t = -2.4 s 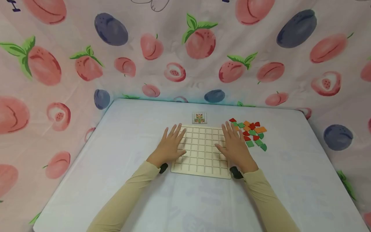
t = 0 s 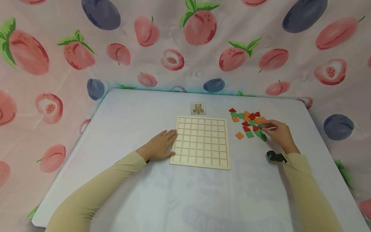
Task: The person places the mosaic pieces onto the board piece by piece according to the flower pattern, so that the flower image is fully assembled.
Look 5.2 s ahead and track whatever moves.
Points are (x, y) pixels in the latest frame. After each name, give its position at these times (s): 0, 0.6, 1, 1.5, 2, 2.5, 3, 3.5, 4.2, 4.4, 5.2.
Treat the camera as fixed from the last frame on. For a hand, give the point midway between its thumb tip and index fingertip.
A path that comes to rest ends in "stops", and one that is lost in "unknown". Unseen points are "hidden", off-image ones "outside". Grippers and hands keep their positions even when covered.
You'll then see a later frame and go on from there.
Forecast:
right hand: (263, 126) (259, 126) (254, 126) (250, 129) (254, 125) (254, 111) (253, 114) stops

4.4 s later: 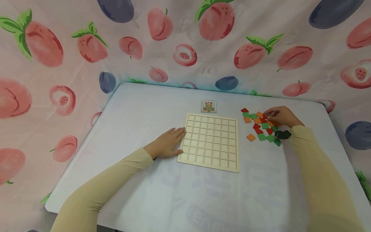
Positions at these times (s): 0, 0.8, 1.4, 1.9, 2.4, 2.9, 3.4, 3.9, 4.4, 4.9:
small red triangle tile: (265, 117) (266, 117) (266, 117) (265, 116) (266, 116) (267, 116) (267, 117) (268, 115) (263, 112) (241, 116)
right hand: (266, 117) (267, 118) (266, 118) (266, 117) (266, 117) (267, 118) (267, 117) (269, 115) (264, 112) (244, 118)

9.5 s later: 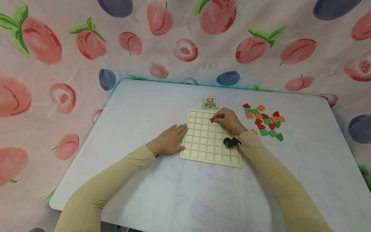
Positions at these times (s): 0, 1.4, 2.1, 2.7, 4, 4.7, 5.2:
red quarter-circle tile: (272, 126) (272, 126) (272, 126) (272, 126) (273, 126) (273, 127) (262, 122)
right hand: (214, 120) (221, 117) (247, 114) (268, 120) (272, 126) (274, 127) (265, 122)

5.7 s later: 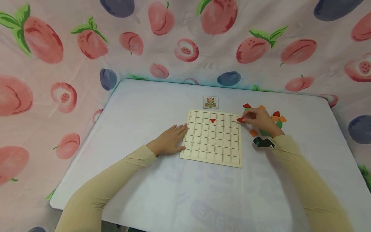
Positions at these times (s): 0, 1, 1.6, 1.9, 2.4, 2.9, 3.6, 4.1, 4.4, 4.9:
red quarter-circle tile: (240, 120) (221, 121) stops
right hand: (243, 119) (223, 120) (223, 122) (224, 123) (223, 124) (221, 123) (219, 124) (219, 124) (220, 124) (222, 123)

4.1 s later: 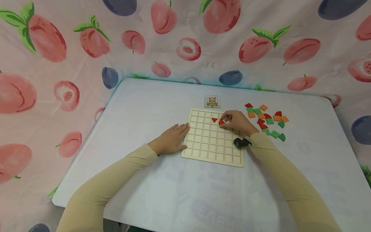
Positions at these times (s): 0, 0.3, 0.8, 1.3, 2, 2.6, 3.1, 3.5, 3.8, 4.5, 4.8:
right hand: (221, 124) (222, 123) (224, 122) (223, 122) (246, 113) (267, 122) (263, 125) (263, 127) (263, 127) (261, 128) (260, 128)

